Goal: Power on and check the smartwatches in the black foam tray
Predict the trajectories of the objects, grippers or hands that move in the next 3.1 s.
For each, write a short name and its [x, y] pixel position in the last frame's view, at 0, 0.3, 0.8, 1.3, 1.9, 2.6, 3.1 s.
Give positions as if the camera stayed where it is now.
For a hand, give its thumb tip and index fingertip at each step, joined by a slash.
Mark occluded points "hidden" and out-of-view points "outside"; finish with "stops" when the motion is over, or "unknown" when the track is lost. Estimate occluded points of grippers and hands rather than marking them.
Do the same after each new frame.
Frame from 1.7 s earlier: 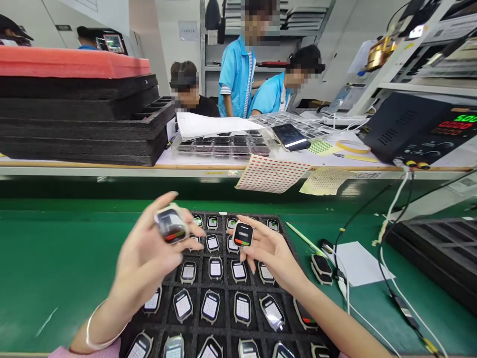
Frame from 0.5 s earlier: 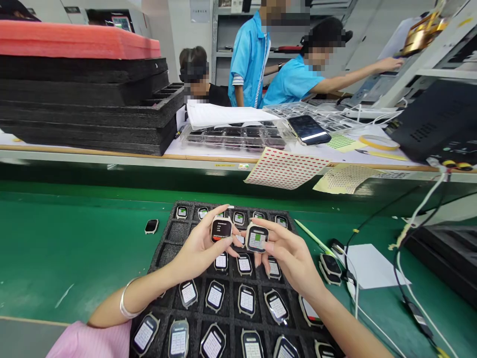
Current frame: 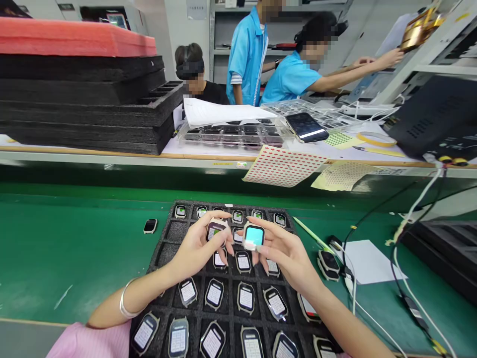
silver smartwatch: [217, 232] [221, 229] [201, 231] [176, 232] hidden hidden [178, 232]
silver smartwatch: [254, 237] [255, 238] [277, 238] [286, 239] [290, 241] [295, 244] [295, 244]
silver smartwatch: [199, 233] [199, 233] [199, 233] [199, 233] [200, 232] [209, 217] [216, 226]
purple smartwatch: [267, 239] [267, 239] [267, 239] [267, 239] [274, 232] [247, 225] [250, 232]
left hand: [230, 230]/[231, 217] [235, 239]/[229, 204] [209, 238]/[205, 212] [185, 234]/[185, 221] [200, 239]/[200, 231] [221, 231]/[218, 207] [223, 227]/[229, 213]
right hand: [258, 242]/[249, 217] [252, 249]/[247, 217] [275, 245]/[270, 224] [283, 244]/[278, 229] [270, 237]/[267, 221] [245, 223]/[240, 213] [250, 230]/[244, 217]

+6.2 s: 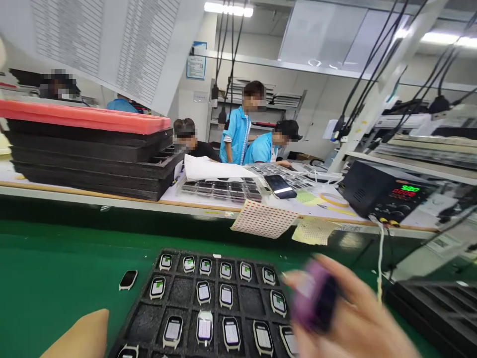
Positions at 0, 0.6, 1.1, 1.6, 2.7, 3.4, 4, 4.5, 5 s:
silver smartwatch: hidden [203, 274] [206, 282] [205, 280] [202, 284] hidden hidden hidden hidden
purple smartwatch: [316, 296] [240, 276] [241, 283] [238, 286] [240, 290] hidden hidden hidden hidden
silver smartwatch: [203, 292] hidden hidden hidden hidden [200, 288] [211, 267] [200, 272] [200, 272]
silver smartwatch: [227, 295] [227, 295] [227, 295] [227, 295] [227, 295] [221, 291] [243, 273] [236, 280] [237, 285]
right hand: [292, 296]/[275, 244] [242, 276]/[238, 254] [242, 283]/[236, 259] [242, 285]/[234, 262] [237, 301]/[233, 267] [220, 300]/[220, 288] [234, 284]/[236, 262] [235, 274]/[229, 263] [242, 276]/[231, 266]

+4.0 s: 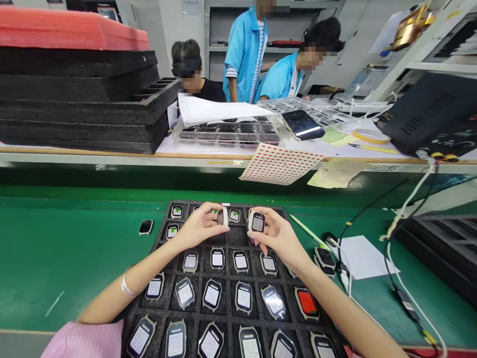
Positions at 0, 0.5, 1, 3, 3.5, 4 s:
silver smartwatch: [223, 217] [213, 224] [206, 225] hidden hidden hidden
silver smartwatch: [257, 222] [251, 230] [252, 235] hidden hidden [259, 220]
left hand: [226, 227]/[225, 212] [221, 238]/[223, 210] [216, 218]/[220, 212] unknown
right hand: [248, 231]/[249, 211] [250, 224]/[243, 214] [258, 226]/[245, 216] unknown

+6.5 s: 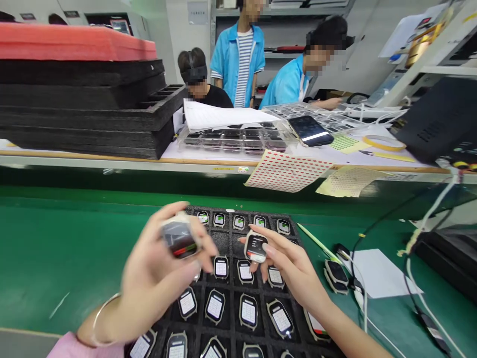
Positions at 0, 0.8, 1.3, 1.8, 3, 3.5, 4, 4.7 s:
silver smartwatch: [181, 237] [218, 241] [215, 237] [214, 240] [217, 241] [217, 240] [220, 243] [215, 222]
silver smartwatch: [256, 247] [257, 246] [257, 247] [256, 250] [251, 256] [252, 250] [240, 246] [240, 239]
left hand: [202, 256]/[195, 217] [227, 249]/[229, 213] [224, 244]/[224, 210] [225, 252]/[222, 213] [234, 255]/[226, 214] [231, 256]/[221, 212] [224, 252]/[228, 234] [192, 332]/[204, 280]
right hand: [263, 243]/[250, 225] [263, 241]/[252, 225] [265, 244]/[253, 227] [257, 261]/[251, 227] [247, 274]/[243, 233] [250, 261]/[245, 228] [242, 255]/[234, 234] [240, 248]/[234, 226]

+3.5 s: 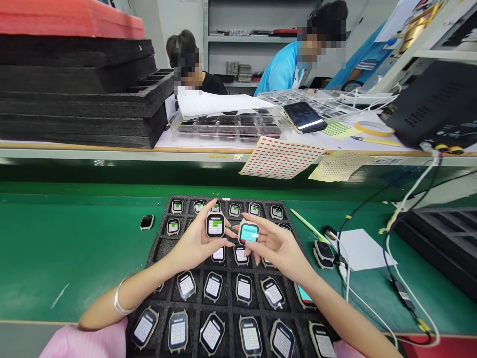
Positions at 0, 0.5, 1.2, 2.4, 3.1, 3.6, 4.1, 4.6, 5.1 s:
silver smartwatch: [215, 225] [219, 229] [214, 209] stops
silver smartwatch: [249, 233] [238, 231] [237, 224] [235, 207] stops
silver smartwatch: [192, 253] [192, 253] [192, 253] [192, 253] [193, 229] [206, 201] [208, 204] [212, 218] [213, 229]
silver smartwatch: hidden hidden hidden [282, 232] [281, 228] [255, 208] [247, 213] [255, 223] [256, 229]
black foam tray of smartwatches: [229, 271] [229, 271] [228, 269] [227, 246] [227, 242] stops
left hand: [229, 238]/[219, 198] [223, 237]/[226, 221] [194, 309]/[204, 263] [190, 312]/[204, 283] [195, 242]/[195, 230] [215, 214]/[206, 196] [219, 222]/[216, 192] [218, 217]/[224, 202] [214, 232]/[222, 206]
right hand: [247, 242]/[242, 212] [239, 239]/[232, 220] [238, 232]/[232, 212] [290, 242]/[283, 232] [277, 233]/[277, 223] [247, 218]/[253, 200] [248, 208]/[247, 201] [265, 220]/[253, 206] [251, 239]/[250, 210]

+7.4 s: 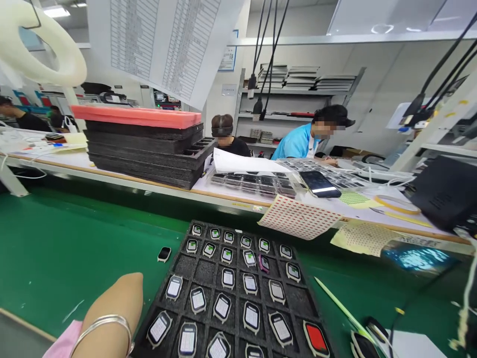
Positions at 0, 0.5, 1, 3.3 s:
silver smartwatch: hidden hidden [272, 254] [251, 272]

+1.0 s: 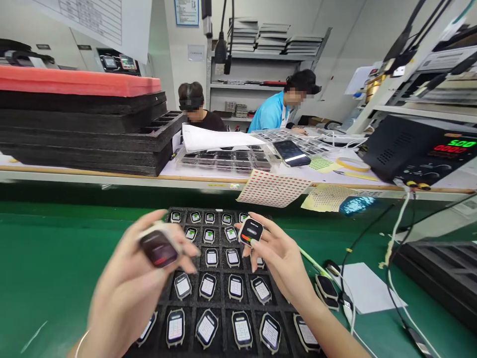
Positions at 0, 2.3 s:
silver smartwatch: [251, 232] [231, 255]
right hand: [253, 238]/[251, 212] [239, 247]/[227, 235]

